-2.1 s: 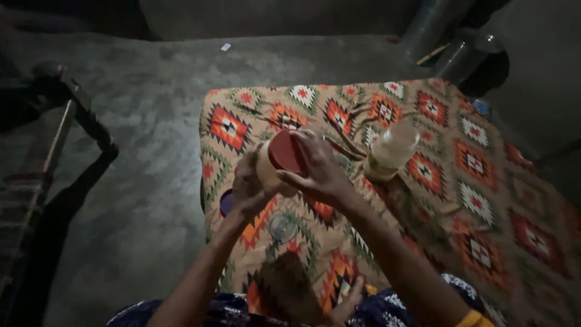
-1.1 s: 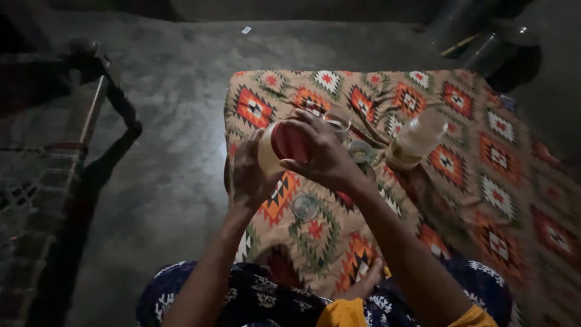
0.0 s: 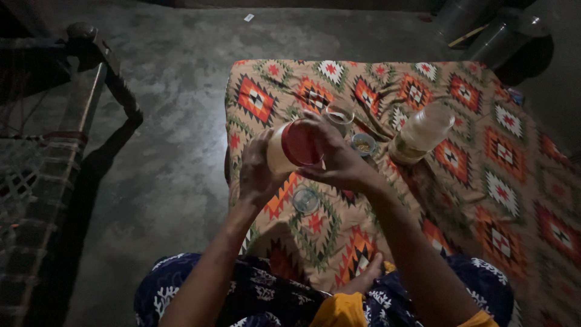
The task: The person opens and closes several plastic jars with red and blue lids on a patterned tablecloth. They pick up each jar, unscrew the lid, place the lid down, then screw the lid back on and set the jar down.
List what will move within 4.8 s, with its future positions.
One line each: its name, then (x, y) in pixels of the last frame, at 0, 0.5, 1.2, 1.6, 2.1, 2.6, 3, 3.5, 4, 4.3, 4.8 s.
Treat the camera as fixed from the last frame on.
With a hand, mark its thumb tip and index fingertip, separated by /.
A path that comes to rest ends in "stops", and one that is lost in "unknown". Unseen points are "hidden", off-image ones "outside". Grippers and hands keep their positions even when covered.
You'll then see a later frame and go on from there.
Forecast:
translucent plastic jar with yellowish powder: (278, 155) (280, 156) (284, 159) (296, 155) (299, 155) (297, 161) (290, 164) (290, 164) (317, 173) (336, 171) (366, 171)
large dark red lid: (302, 144) (304, 150) (308, 152) (334, 137) (358, 150) (331, 149) (313, 154) (312, 152) (327, 149) (341, 146) (365, 162)
right hand: (296, 173)/(296, 121) (298, 178)/(294, 128) (302, 183)/(292, 134) (334, 169)/(331, 114) (380, 156)/(354, 132) (321, 164)/(328, 130) (299, 179)/(309, 133) (298, 181)/(317, 128) (322, 185)/(344, 132) (339, 183)/(360, 139) (358, 178)/(376, 152)

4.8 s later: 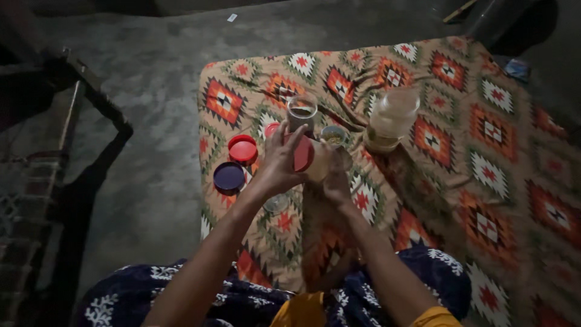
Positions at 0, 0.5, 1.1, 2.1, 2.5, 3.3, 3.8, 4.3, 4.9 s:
translucent plastic jar with yellowish powder: (319, 161) (313, 158) (307, 156) (310, 167) (305, 166) (309, 165) (304, 164) (306, 166) (302, 163)
large dark red lid: (301, 153) (293, 141) (270, 147) (311, 142) (309, 142) (309, 150) (306, 146) (304, 153) (294, 149)
left hand: (307, 179)/(305, 124) (306, 156)/(288, 118) (251, 134)/(272, 133) (319, 156)/(318, 119) (318, 156)/(305, 138) (300, 162)/(326, 138) (309, 159)/(304, 138) (296, 169)/(324, 140) (303, 140)/(286, 140)
right hand: (312, 169)/(326, 141) (302, 172)/(322, 138) (300, 173)/(331, 137) (297, 173)/(323, 134) (299, 175)/(321, 140) (297, 174)/(323, 139) (299, 175)/(320, 141) (293, 178)/(320, 141) (299, 172)/(308, 142)

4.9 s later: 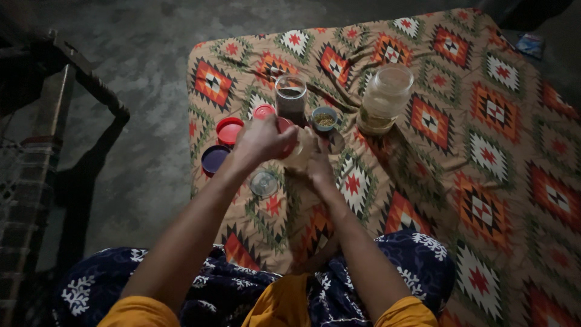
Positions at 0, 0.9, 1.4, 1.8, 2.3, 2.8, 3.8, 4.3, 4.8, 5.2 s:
large dark red lid: (285, 138) (254, 152) (268, 140) (298, 134) (301, 140) (300, 137) (302, 134) (301, 133) (300, 140) (298, 137)
left hand: (293, 129)/(277, 129) (225, 148)/(263, 138) (282, 144)/(259, 114) (303, 156)/(299, 111) (290, 167)/(318, 126) (288, 158)/(319, 129) (303, 146)/(291, 126) (311, 153)/(287, 109) (298, 153)/(310, 118) (302, 154)/(299, 134)
right hand: (295, 162)/(302, 131) (295, 164)/(318, 126) (293, 165)/(319, 125) (291, 166)/(316, 126) (290, 167)/(315, 128) (290, 165)/(315, 128) (296, 154)/(313, 126) (297, 153)/(312, 124) (289, 164)/(314, 127) (306, 145)/(309, 125)

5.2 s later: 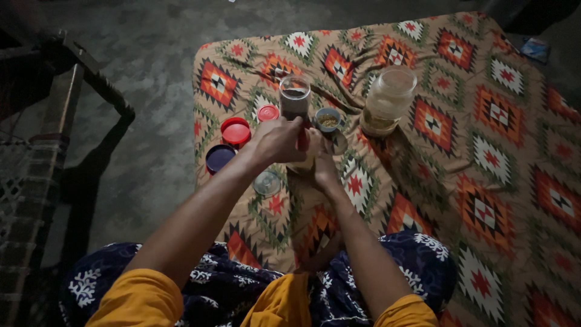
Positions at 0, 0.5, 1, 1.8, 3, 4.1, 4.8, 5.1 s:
translucent plastic jar with yellowish powder: (302, 159) (302, 155) (296, 147) (297, 143) (292, 137) stops
large dark red lid: (300, 138) (295, 133) (263, 133) (253, 149) (322, 136) (328, 136) (292, 135) (285, 129)
left hand: (305, 154)/(302, 135) (302, 138)/(285, 125) (256, 115)/(269, 127) (229, 145)/(254, 133) (347, 180)/(338, 139) (330, 148)/(316, 112) (291, 133)/(291, 123) (285, 131)/(286, 121)
right hand: (309, 146)/(312, 126) (303, 151)/(315, 126) (290, 165)/(316, 126) (294, 163)/(325, 122) (356, 115)/(320, 116) (346, 122)/(322, 117) (298, 140)/(297, 120) (289, 141)/(291, 112)

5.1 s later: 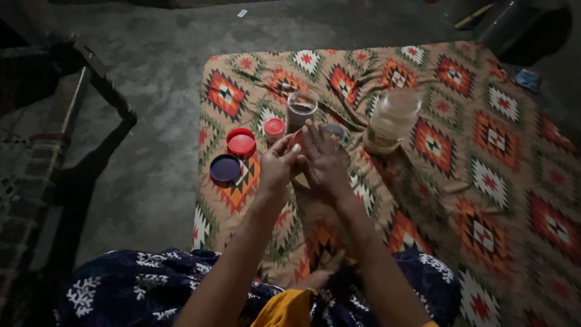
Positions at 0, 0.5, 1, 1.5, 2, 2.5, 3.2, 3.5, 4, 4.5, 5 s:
large dark red lid: (298, 144) (319, 136) (337, 122) (343, 120) (338, 118) (319, 129) (311, 129) (314, 133) (321, 126) (321, 131) (325, 139)
left hand: (297, 146)/(298, 136) (303, 135)/(305, 122) (368, 149)/(360, 116) (367, 163)/(360, 127) (323, 125)/(324, 114) (295, 111)/(321, 108) (284, 111)/(314, 110) (299, 114)/(323, 110) (320, 129)/(319, 101) (325, 134)/(321, 114) (332, 140)/(324, 122)
right hand: (301, 156)/(305, 128) (328, 132)/(323, 123) (365, 123)/(346, 112) (370, 125)/(350, 120) (351, 132)/(340, 113) (308, 156)/(303, 130) (311, 171)/(296, 137) (304, 159)/(311, 128) (316, 154)/(324, 120) (324, 146)/(317, 128) (326, 152)/(320, 128)

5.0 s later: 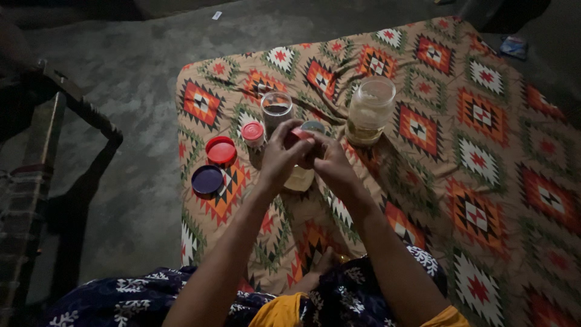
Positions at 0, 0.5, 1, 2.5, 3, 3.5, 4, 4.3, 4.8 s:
large dark red lid: (300, 144) (303, 139) (295, 142) (323, 138) (329, 141) (345, 159) (311, 134) (315, 132) (316, 134)
left hand: (308, 144)/(299, 125) (312, 138)/(298, 116) (306, 137)/(293, 119) (331, 170)/(342, 147) (334, 164)/(327, 138) (342, 185)/(338, 157) (294, 133)/(297, 127) (327, 158)/(313, 122) (325, 150)/(306, 116)
right hand: (303, 157)/(295, 133) (307, 152)/(300, 128) (303, 154)/(292, 134) (353, 117)/(313, 115) (356, 119)/(325, 119) (358, 126)/(341, 134) (339, 121)/(319, 118) stops

